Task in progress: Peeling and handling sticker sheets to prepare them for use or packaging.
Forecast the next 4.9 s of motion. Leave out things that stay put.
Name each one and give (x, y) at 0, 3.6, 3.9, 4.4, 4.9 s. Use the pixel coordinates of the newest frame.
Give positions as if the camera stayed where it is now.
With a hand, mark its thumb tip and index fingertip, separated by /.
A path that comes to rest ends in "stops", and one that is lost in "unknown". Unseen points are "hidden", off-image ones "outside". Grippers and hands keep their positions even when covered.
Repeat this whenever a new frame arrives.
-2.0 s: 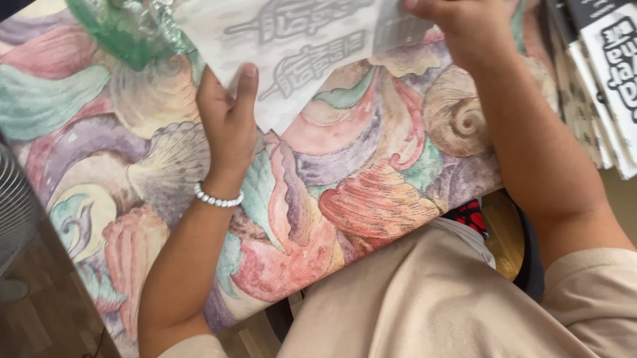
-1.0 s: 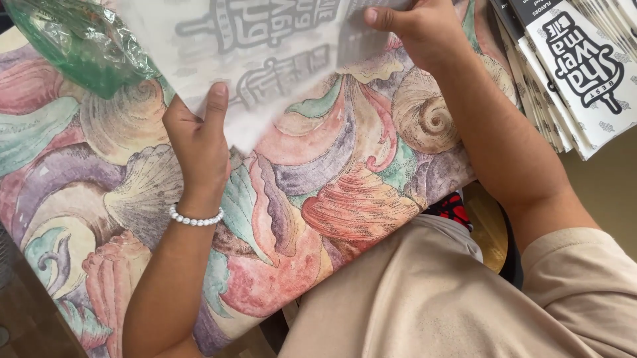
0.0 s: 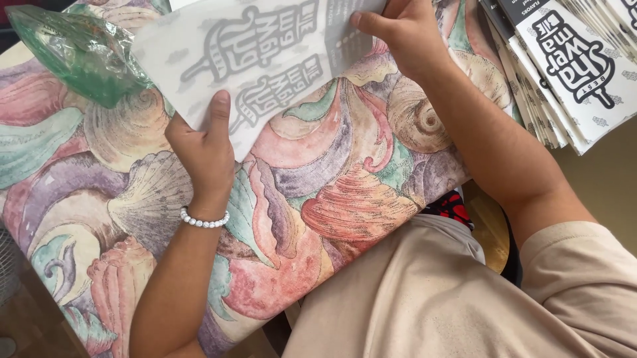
white printed shawarma wrapper sheet: (264, 65) (338, 164) (323, 160) stops
left hand: (223, 93)/(212, 80) (259, 186)/(243, 156) (251, 123)/(248, 108) (244, 128)/(246, 125) (237, 128)/(240, 127)
right hand: (353, 18)/(360, 0) (307, 88)/(305, 95) (292, 99)/(294, 108) (301, 104)/(297, 110) (312, 107)/(296, 109)

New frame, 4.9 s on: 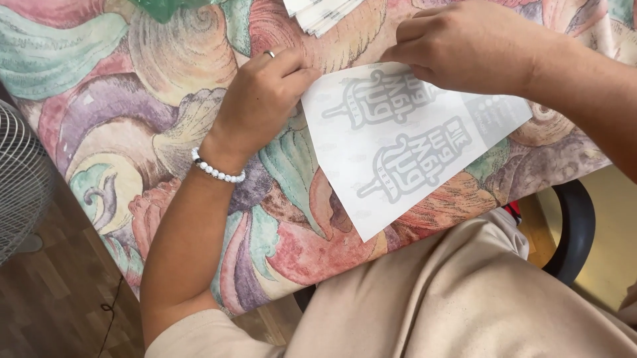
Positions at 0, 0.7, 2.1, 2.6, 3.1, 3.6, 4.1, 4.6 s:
white printed shawarma wrapper sheet: (408, 134) (407, 140) (419, 127) (421, 130) (419, 132) (414, 129) (409, 126) (415, 131)
left hand: (311, 74)/(315, 74) (322, 84)/(319, 86) (321, 103)/(342, 68) (328, 100)/(365, 67) (333, 101)/(369, 70) (336, 105)/(370, 65) (341, 98)/(362, 63) (348, 95)/(370, 62)
right hand: (407, 64)/(386, 62) (413, 62)/(365, 69) (500, 34)/(451, 39) (489, 46)/(423, 53) (488, 44)/(413, 59) (513, 46)/(483, 45) (387, 81)/(386, 68) (442, 57)/(432, 63)

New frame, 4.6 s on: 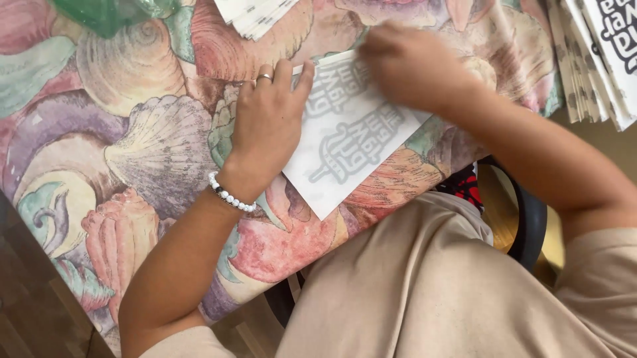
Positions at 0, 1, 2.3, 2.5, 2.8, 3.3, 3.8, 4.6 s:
white printed shawarma wrapper sheet: (358, 121) (352, 117) (372, 105) (403, 27) (387, 31) (366, 24) (402, 72) (376, 68)
left hand: (292, 95)/(306, 63) (273, 97)/(289, 65) (340, 78)/(325, 74) (335, 58)/(331, 56) (318, 64)/(318, 63) (334, 88)/(331, 92) (301, 66)/(277, 29) (298, 82)/(300, 74)
right hand: (368, 52)/(363, 60) (390, 52)/(391, 59) (464, 9)/outside (464, 33)/outside (424, 32)/(422, 12) (422, 21)/(423, 10) (377, 40)/(393, 21) (342, 69)/(341, 30)

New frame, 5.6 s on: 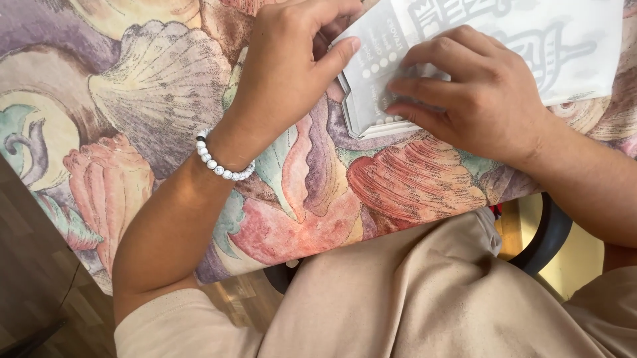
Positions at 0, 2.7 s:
white printed shawarma wrapper sheet: (478, 50) (460, 60)
left hand: (354, 36)/(369, 24) (337, 21)/(351, 3)

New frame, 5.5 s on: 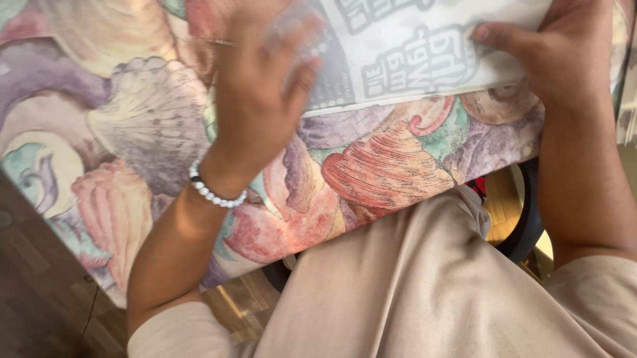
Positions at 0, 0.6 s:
white printed shawarma wrapper sheet: (408, 42) (404, 24)
left hand: (316, 46)/(320, 26) (328, 84)/(355, 73)
right hand: (473, 31)/outside (383, 107)/(382, 84)

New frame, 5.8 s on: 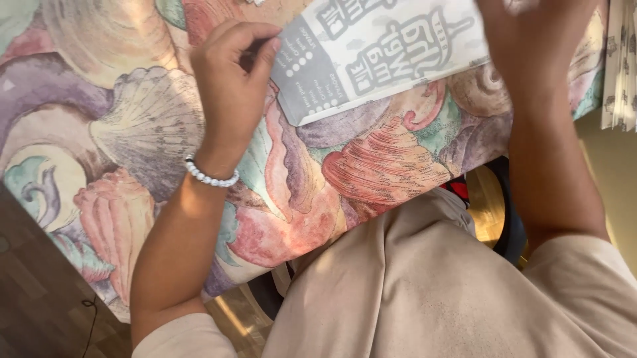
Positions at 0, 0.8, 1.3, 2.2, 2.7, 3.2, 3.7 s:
white printed shawarma wrapper sheet: (388, 35) (395, 62) (393, 56) (397, 57) (399, 60) (404, 53) (389, 57)
left hand: (280, 39)/(280, 31) (321, 116)/(325, 106) (312, 116)/(321, 110) (298, 118)/(315, 116) (307, 119)/(313, 116) (303, 122)/(320, 113) (306, 126)/(347, 100)

